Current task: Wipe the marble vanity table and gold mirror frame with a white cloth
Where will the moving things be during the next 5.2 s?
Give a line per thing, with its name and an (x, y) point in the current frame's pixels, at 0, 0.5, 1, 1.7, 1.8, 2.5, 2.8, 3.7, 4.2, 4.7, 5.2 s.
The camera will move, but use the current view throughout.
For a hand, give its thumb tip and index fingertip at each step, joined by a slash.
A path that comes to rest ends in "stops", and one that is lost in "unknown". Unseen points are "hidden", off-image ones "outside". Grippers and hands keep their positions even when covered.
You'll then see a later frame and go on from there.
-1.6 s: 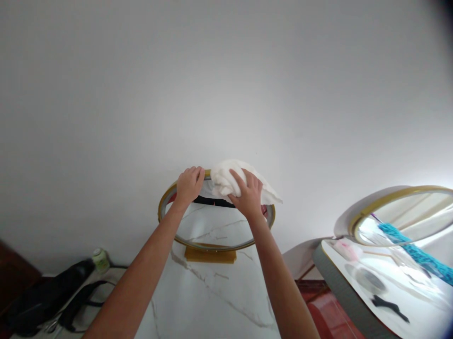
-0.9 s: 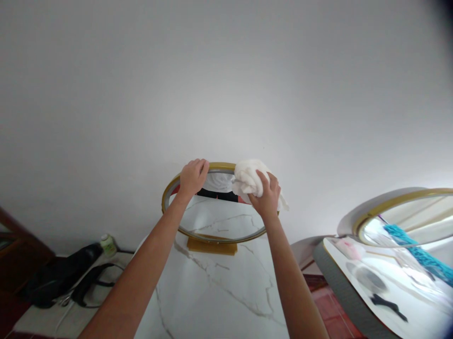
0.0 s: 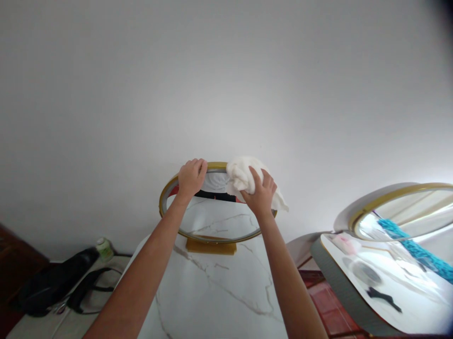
white cloth: (248, 176) (233, 172) (256, 182) (239, 176) (235, 173) (250, 181) (259, 188) (235, 174) (243, 177) (264, 193) (251, 181)
right hand: (242, 186)/(251, 168) (229, 184)/(230, 166) (252, 193)/(265, 177) (238, 188)/(245, 171) (231, 187)/(234, 168) (247, 193)/(256, 176) (256, 200)/(271, 185) (230, 187)/(233, 168) (241, 188)/(246, 171) (261, 202)/(277, 190) (247, 192)/(258, 176)

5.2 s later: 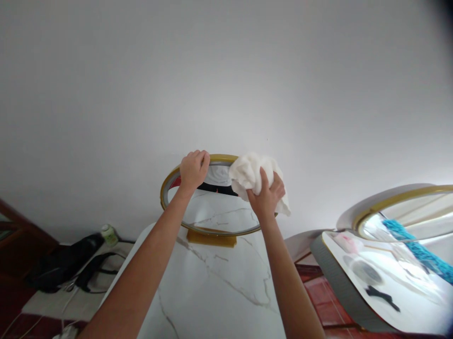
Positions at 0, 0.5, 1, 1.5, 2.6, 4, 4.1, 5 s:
white cloth: (253, 175) (236, 167) (255, 176) (265, 183) (240, 168) (233, 165) (233, 166) (261, 179)
right hand: (249, 186)/(261, 170) (233, 180)/(234, 161) (250, 187)/(264, 170) (259, 193)/(279, 179) (239, 180)/(242, 162) (226, 178)/(227, 160) (225, 178)/(227, 160) (256, 189)/(273, 175)

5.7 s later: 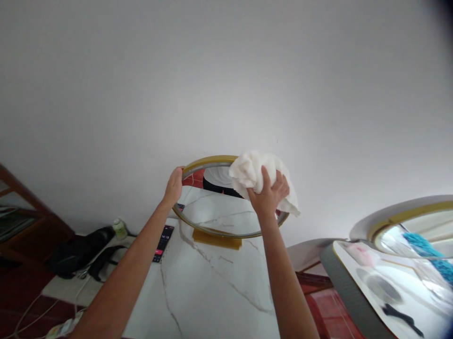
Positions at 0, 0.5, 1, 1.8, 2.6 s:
white cloth: (258, 175) (218, 168) (210, 197) (214, 188) (213, 189)
right hand: (251, 185)/(266, 170) (207, 186)/(199, 169) (198, 211)/(194, 195) (202, 188)/(191, 175) (205, 190)/(199, 173)

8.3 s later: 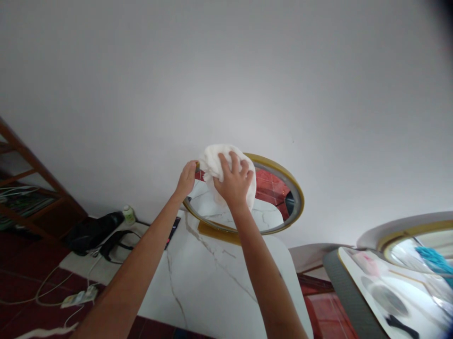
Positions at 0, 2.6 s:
white cloth: (229, 172) (211, 196)
right hand: (218, 176)/(222, 155) (200, 199)/(193, 185)

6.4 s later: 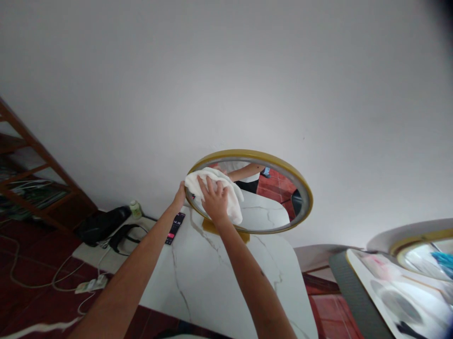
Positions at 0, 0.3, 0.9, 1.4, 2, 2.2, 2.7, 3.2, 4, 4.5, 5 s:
white cloth: (215, 193) (215, 205) (217, 190) (217, 209) (215, 204) (216, 209) (215, 192) (215, 212) (219, 217) (215, 212) (225, 230)
left hand: (187, 179)/(193, 182) (184, 180)/(193, 184) (184, 181)/(191, 182) (184, 180)/(191, 183) (184, 180)/(192, 183) (184, 180)/(191, 183) (183, 181)/(191, 182) (184, 185)/(190, 182) (191, 196)/(190, 190) (196, 203)/(197, 204) (197, 206)/(196, 204)
right hand: (206, 195)/(200, 179) (205, 206)/(197, 193) (207, 194)/(205, 175) (208, 212)/(202, 196) (207, 210)/(202, 192) (207, 214)/(202, 196) (207, 197)/(206, 177) (205, 218)/(201, 198) (211, 220)/(205, 205) (205, 217)/(200, 203) (216, 231)/(212, 216)

